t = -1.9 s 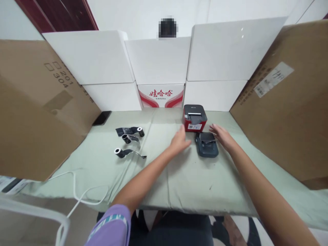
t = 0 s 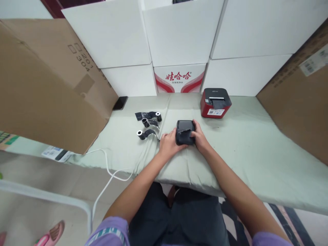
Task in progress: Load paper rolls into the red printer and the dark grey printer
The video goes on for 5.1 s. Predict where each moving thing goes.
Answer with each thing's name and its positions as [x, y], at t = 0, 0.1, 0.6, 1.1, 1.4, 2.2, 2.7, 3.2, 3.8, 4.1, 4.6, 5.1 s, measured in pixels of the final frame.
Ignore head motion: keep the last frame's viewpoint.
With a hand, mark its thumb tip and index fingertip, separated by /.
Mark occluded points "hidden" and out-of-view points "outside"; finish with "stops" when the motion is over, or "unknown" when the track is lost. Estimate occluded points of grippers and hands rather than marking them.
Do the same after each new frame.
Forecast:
dark grey portable printer: [185, 133] [185, 132] [184, 132] [185, 132] [185, 132] [186, 132] [187, 131] [186, 131] [187, 126] stops
white paper roll with dark tail: hidden hidden hidden hidden hidden [186, 127] [187, 126] [188, 106] [153, 116] [153, 123] [152, 123] hidden
left hand: [187, 146]/[178, 128] [187, 145]/[178, 128] [187, 146]/[177, 125] [187, 144]/[178, 127] [187, 144]/[178, 127] [188, 145]/[180, 126] [188, 146]/[181, 126] [189, 145]/[181, 125] [184, 140]/[184, 134] [184, 140]/[183, 131] [183, 138]/[181, 130] [182, 137]/[179, 126]
right hand: [190, 135]/[192, 119] [190, 135]/[191, 118] [191, 131]/[193, 118] [191, 131]/[193, 117] [191, 131]/[193, 118] [193, 121]/[194, 120] [188, 128]/[188, 125] [186, 111]/[189, 105] [152, 120]/[153, 116] [151, 123]/[153, 122] [150, 123]/[152, 120] [151, 129]/[153, 125]

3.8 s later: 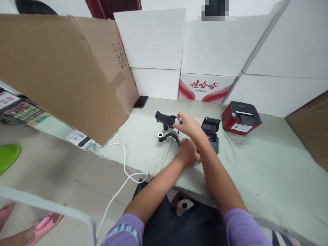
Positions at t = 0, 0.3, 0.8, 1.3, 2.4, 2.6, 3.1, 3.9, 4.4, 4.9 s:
dark grey portable printer: [211, 137] [210, 139] [210, 139] [209, 139] [208, 144] [207, 143] [208, 142] [210, 141] [211, 143] [212, 144]
black paper roll with loose tail: [161, 137] [161, 137] [161, 137] [161, 137] [193, 117] [215, 124] [209, 135] [209, 134] [209, 134] hidden
white paper roll with dark tail: [177, 121] [175, 128] [174, 128] hidden [175, 133] stops
left hand: [204, 151]/[204, 145] [205, 151]/[203, 142] [203, 149]/[202, 140] [202, 148]/[199, 135] [209, 157]/[202, 139] [208, 156]/[202, 136] [208, 157]/[201, 135] [209, 154]/[199, 133] [204, 146]/[208, 145] [201, 146]/[206, 138]
right hand: [175, 125]/[176, 121] [174, 127]/[175, 127] [173, 128]/[174, 125] [171, 134]/[174, 130] [198, 124]/[199, 114] [219, 129]/[222, 123] [212, 138]/[211, 134] [219, 127]/[220, 127] [221, 126]/[221, 127] [215, 133]/[215, 130]

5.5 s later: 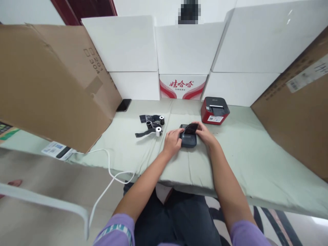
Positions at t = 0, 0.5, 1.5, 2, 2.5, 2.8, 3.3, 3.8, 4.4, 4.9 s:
red printer with black lid: [215, 111] [215, 111] [215, 111] [217, 111] [216, 109] [201, 112] [189, 128] stops
dark grey portable printer: [188, 136] [187, 136] [226, 138] [230, 137] stops
left hand: [179, 139]/[184, 130] [180, 142]/[189, 139] [176, 140]/[181, 142] [192, 128]/[192, 123] [211, 110]/[210, 105] [193, 116]/[192, 109] [177, 128]/[177, 124] [177, 125]/[177, 124] [176, 127]/[177, 124] [176, 128]/[176, 124]
right hand: [191, 130]/[192, 124] [189, 132]/[193, 129] [218, 130]/[233, 124] [226, 108]/[224, 109] [216, 109]/[216, 107] [204, 107]/[202, 108] [204, 121]/[198, 122] [204, 125]/[197, 125] [203, 126]/[198, 126] [202, 127]/[198, 127]

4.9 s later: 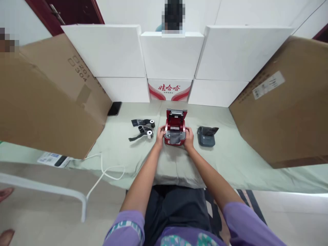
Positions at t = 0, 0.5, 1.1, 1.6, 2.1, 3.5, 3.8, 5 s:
white paper roll with dark tail: [175, 128] [175, 128] hidden hidden [174, 123] [149, 134] stops
black paper roll with loose tail: [152, 124] [152, 124] [152, 124] [152, 124] [152, 124] [152, 124] [151, 122] [174, 127]
left hand: [165, 131]/[165, 126] [163, 130]/[166, 128] [164, 146]/[166, 135] [165, 145]/[167, 134] [165, 146]/[167, 134] [166, 144]/[167, 138] [166, 144]/[166, 137] [164, 145]/[166, 135]
right hand: [186, 130]/[183, 129] [186, 129]/[183, 129] [173, 125]/[172, 125] [177, 129]/[174, 128] [172, 127]/[173, 124] [148, 121]/[149, 120] [151, 124]/[154, 121] [175, 127]/[174, 125]

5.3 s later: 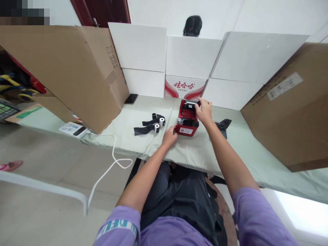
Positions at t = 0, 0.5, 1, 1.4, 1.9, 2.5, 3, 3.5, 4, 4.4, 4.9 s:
red printer with black lid: [188, 122] [189, 123] [188, 122] [187, 122] [188, 123] [215, 108] [213, 111] stops
dark grey portable printer: [222, 130] [222, 130] [222, 130] [222, 130] [222, 130] [222, 130] [221, 130] [193, 126] [190, 125] stops
left hand: [175, 134]/[178, 125] [185, 126]/[188, 121] [185, 129]/[186, 130] [181, 117]/[180, 114] [187, 129]/[178, 116] [216, 114]/[207, 99] [212, 134]/[209, 125] [189, 135]/[186, 120] [190, 135]/[180, 117] [190, 138]/[184, 119] [189, 137]/[185, 120]
right hand: [196, 105]/[196, 100] [199, 114]/[198, 110] [196, 117]/[198, 117] [196, 118]/[197, 115] [191, 128]/[194, 116] [216, 113]/[216, 103] [228, 126]/[223, 124] [198, 120]/[193, 116] [198, 122]/[197, 120] stops

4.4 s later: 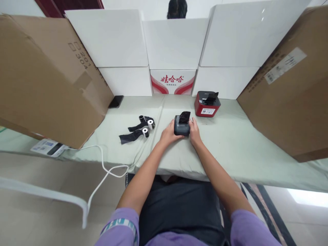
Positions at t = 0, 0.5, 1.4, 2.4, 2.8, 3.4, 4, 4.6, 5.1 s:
dark grey portable printer: [182, 126] [182, 126] [182, 124] [182, 125] [181, 124] [181, 125] [182, 118] [178, 127] [181, 124]
black paper roll with loose tail: hidden hidden [182, 118] [183, 118] [186, 112] [168, 99] [157, 111] [155, 112] [154, 114]
white paper roll with dark tail: [151, 124] [151, 124] [151, 124] [151, 124] [151, 124] [151, 124] [151, 124] [168, 110] [182, 116]
left hand: [184, 138]/[175, 118] [184, 137]/[177, 119] [184, 136]/[178, 118] [184, 136]/[177, 118] [184, 137]/[177, 118] [186, 136]/[177, 118] [182, 134]/[181, 125] [185, 135]/[177, 119] [184, 136]/[177, 118]

